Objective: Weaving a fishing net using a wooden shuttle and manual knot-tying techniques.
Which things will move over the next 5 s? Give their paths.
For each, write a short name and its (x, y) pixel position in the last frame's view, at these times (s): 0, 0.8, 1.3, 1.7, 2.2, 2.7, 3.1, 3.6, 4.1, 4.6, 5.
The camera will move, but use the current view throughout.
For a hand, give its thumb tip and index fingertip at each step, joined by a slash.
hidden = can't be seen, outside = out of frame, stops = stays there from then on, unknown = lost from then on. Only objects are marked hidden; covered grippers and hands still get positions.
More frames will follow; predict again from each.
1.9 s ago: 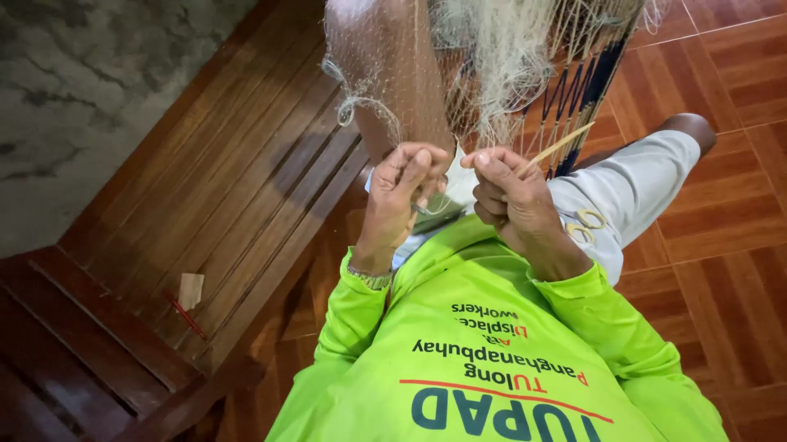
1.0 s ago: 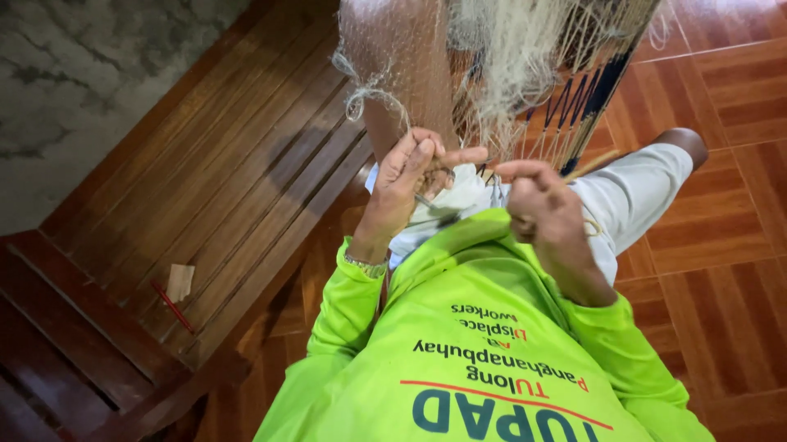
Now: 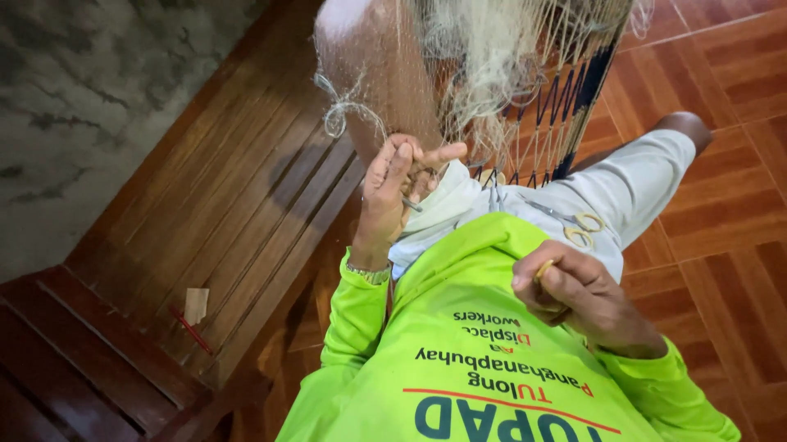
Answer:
wooden netting shuttle: (545, 270) (516, 258) (467, 278) (459, 278) (515, 225) (477, 188) (466, 181) (452, 192) (460, 195) (513, 195) (511, 195)
small gray metal sinker: (412, 204) (414, 208) hidden hidden hidden hidden hidden (427, 208) (431, 206) (436, 203) (443, 202)
left hand: (405, 146)/(418, 154) (432, 172)/(414, 160) (445, 187)/(414, 163) (448, 190)/(415, 161) (441, 188)/(413, 162) (446, 189)/(415, 159) (450, 192)/(417, 160) (437, 166)/(420, 166) (435, 163)/(442, 158) (435, 159)/(440, 153) (448, 168)/(453, 162)
right hand: (551, 272)/(514, 282) (523, 264)/(499, 272) (476, 282)/(459, 295) (466, 279)/(448, 293) (519, 220)/(505, 213) (480, 191)/(470, 183) (473, 180)/(457, 174) (453, 197)/(457, 155) (462, 183)/(445, 173) (519, 207)/(495, 206) (504, 226)/(493, 212)

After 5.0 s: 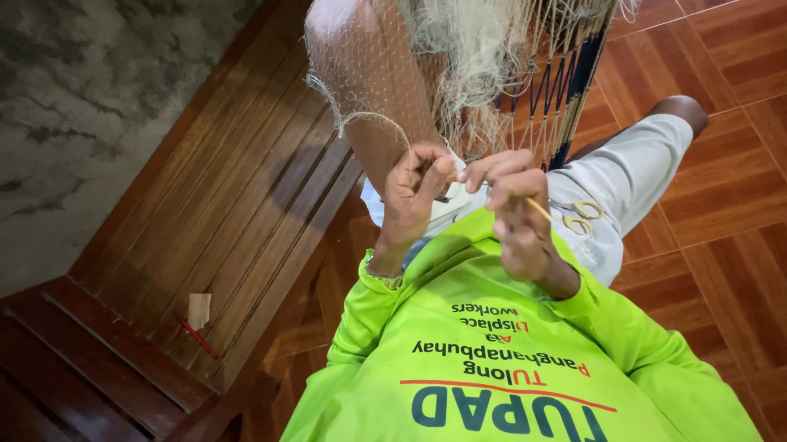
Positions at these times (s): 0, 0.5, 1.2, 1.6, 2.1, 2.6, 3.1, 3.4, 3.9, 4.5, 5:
wooden netting shuttle: (507, 189) (546, 209) (577, 196) (503, 225) (493, 230) (498, 236) (520, 169) (530, 160) (544, 162) (538, 171) (535, 173)
white nylon fishing net: (440, 64) (440, 66) (439, 66) (441, 63) (438, 64) (440, 63) (450, 34) (450, 20) outside outside (448, 21)
left hand: (443, 164)/(448, 158) (429, 154)/(434, 156) (427, 154)/(430, 154) (429, 155)/(433, 154) (431, 156)/(436, 156) (430, 153)/(437, 149) (429, 163)/(435, 161) (431, 158)/(435, 156) (452, 168)/(460, 171) (466, 180)/(467, 164) (450, 164)/(454, 169)
right hand: (501, 220)/(490, 207) (564, 233)/(523, 199) (552, 202)/(536, 184) (484, 229)/(466, 212) (468, 224)/(449, 218) (467, 226)/(447, 216) (486, 162)/(455, 158) (486, 156)/(478, 153) (495, 155)/(494, 161) (490, 163)/(489, 170) (491, 166)/(486, 168)

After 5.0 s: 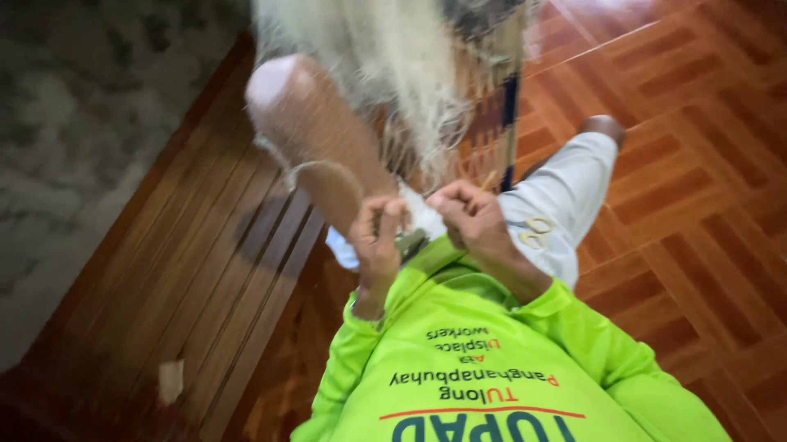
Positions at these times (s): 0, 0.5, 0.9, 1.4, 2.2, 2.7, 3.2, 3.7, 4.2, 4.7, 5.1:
wooden netting shuttle: (476, 200) (468, 210) (470, 211) (470, 206) (464, 262) (440, 293) (430, 314) (424, 325) stops
white nylon fishing net: (375, 81) (381, 86) (382, 72) (381, 67) (367, 128) (371, 125) (372, 121) (374, 117) (377, 103) (377, 109) (372, 113)
left hand: (397, 202)/(403, 206) (389, 205)/(400, 203) (387, 206)/(397, 206) (383, 212)/(394, 209) (368, 212)/(379, 210) (362, 212)/(376, 214) (380, 217)/(386, 223) (376, 217)/(388, 227) (380, 220)/(392, 228) (382, 220)/(390, 222) (391, 231)/(381, 227)
right hand: (436, 199)/(433, 201) (430, 208)/(428, 211) (431, 209)/(427, 212) (432, 206)/(428, 210) (423, 249)/(416, 254) (403, 288)/(398, 298) (393, 305)/(393, 316) (394, 317)/(393, 325) (390, 320)/(400, 329) (391, 315)/(392, 327) (385, 315)/(380, 325)

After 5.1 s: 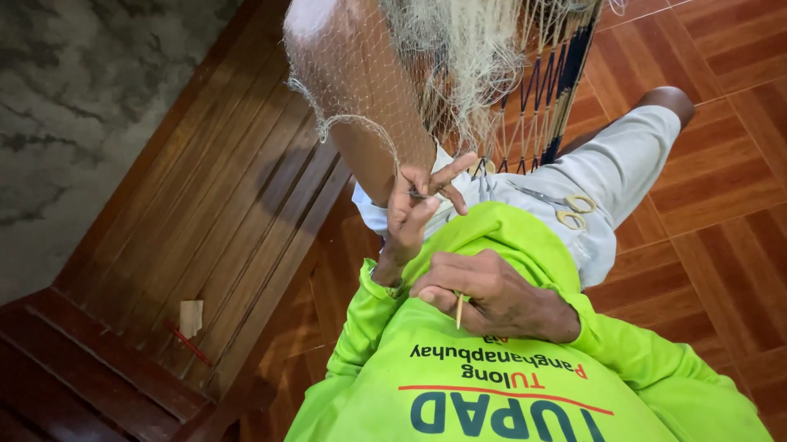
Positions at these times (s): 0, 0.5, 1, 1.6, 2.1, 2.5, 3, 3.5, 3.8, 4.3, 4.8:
wooden netting shuttle: (460, 304) (437, 311) (444, 302) (484, 224) (465, 193) (466, 190) (465, 193) (453, 204) (441, 207) (489, 217) (519, 223)
white nylon fishing net: (428, 61) (429, 63) (431, 54) (434, 56) (435, 50) (437, 39) (437, 34) (436, 33) (436, 42) (435, 44) (437, 37)
small gray metal sinker: (421, 195) (421, 198) (416, 194) (423, 199) (421, 205) (421, 204) (422, 206) (430, 207) (436, 208) (445, 210) (434, 206)
left hand: (432, 200)/(422, 194) (443, 196)/(423, 194) (422, 188)/(419, 194) (415, 176)/(410, 185) (419, 179)/(412, 188) (415, 180)/(409, 190) (418, 179)/(417, 185) (436, 190)/(438, 196) (437, 195)/(439, 203) (434, 194)/(430, 199) (406, 187)/(418, 188)
right hand: (423, 290)/(413, 298) (406, 297)/(404, 303) (414, 288)/(412, 292) (484, 236)/(484, 228) (479, 199)/(465, 185) (476, 198)/(457, 184) (473, 196)/(458, 187) (450, 216)/(441, 192) (441, 207)/(433, 199) (490, 233)/(486, 230) (539, 250)/(539, 231)

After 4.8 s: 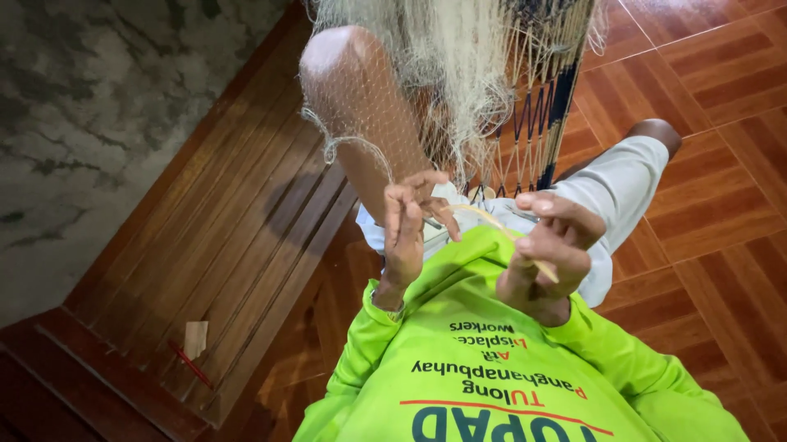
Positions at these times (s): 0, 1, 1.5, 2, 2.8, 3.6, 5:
wooden netting shuttle: (507, 233) (549, 216) (512, 263) (529, 276) (495, 292) (456, 297) (443, 205)
small gray metal sinker: (432, 222) (419, 217) (414, 220) (418, 222) (418, 220) (398, 220) (402, 227)
left hand: (405, 205)/(416, 206) (395, 198)/(403, 200) (398, 197)/(403, 203) (409, 195)/(399, 208) (405, 199)/(407, 205) (421, 208)/(406, 215) (402, 195)/(402, 210)
right hand: (525, 257)/(525, 241) (533, 210)/(524, 199) (471, 263)/(455, 259) (480, 257)/(459, 252) (454, 276)/(432, 271) (428, 281)/(403, 253) (451, 209)/(440, 201)

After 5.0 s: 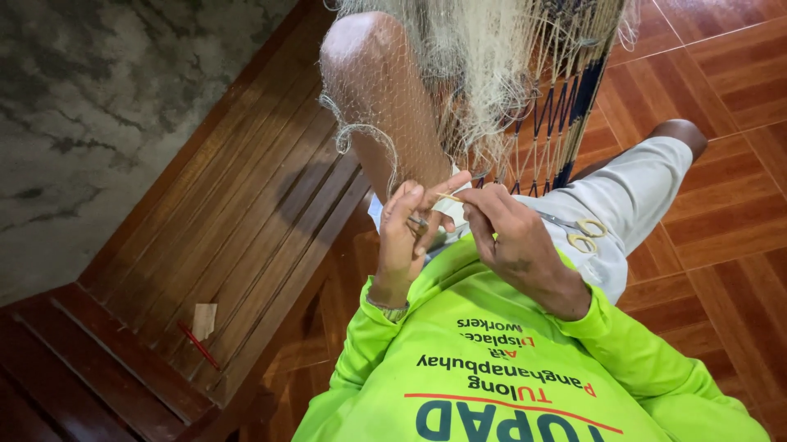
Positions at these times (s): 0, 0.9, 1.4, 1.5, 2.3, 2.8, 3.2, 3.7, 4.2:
wooden netting shuttle: (460, 200) (455, 216) (566, 231) (570, 217) (526, 255) (509, 261) (500, 265) (501, 232) (541, 189)
white nylon fishing net: (453, 69) (452, 69) (454, 69) (453, 70) (454, 74) (454, 73) (454, 71) (459, 67) (469, 78)
small gray metal sinker: (417, 221) (423, 219) (427, 218) (426, 218) (416, 214) (417, 212) (418, 210) (426, 216) (405, 184)
left hand: (419, 188)/(418, 204) (442, 196)/(442, 223) (427, 201)/(419, 213) (424, 201)/(418, 209) (440, 195)/(420, 212) (442, 196)/(431, 214) (437, 193)/(423, 210) (404, 187)/(419, 209) (353, 188)/(380, 185)
right hand: (468, 205)/(458, 196) (459, 211)/(446, 204) (604, 226)/(598, 217) (584, 207)/(565, 199) (485, 233)/(467, 233) (477, 241)/(463, 241) (469, 245)/(458, 244) (484, 173)/(449, 179) (519, 161)/(512, 161)

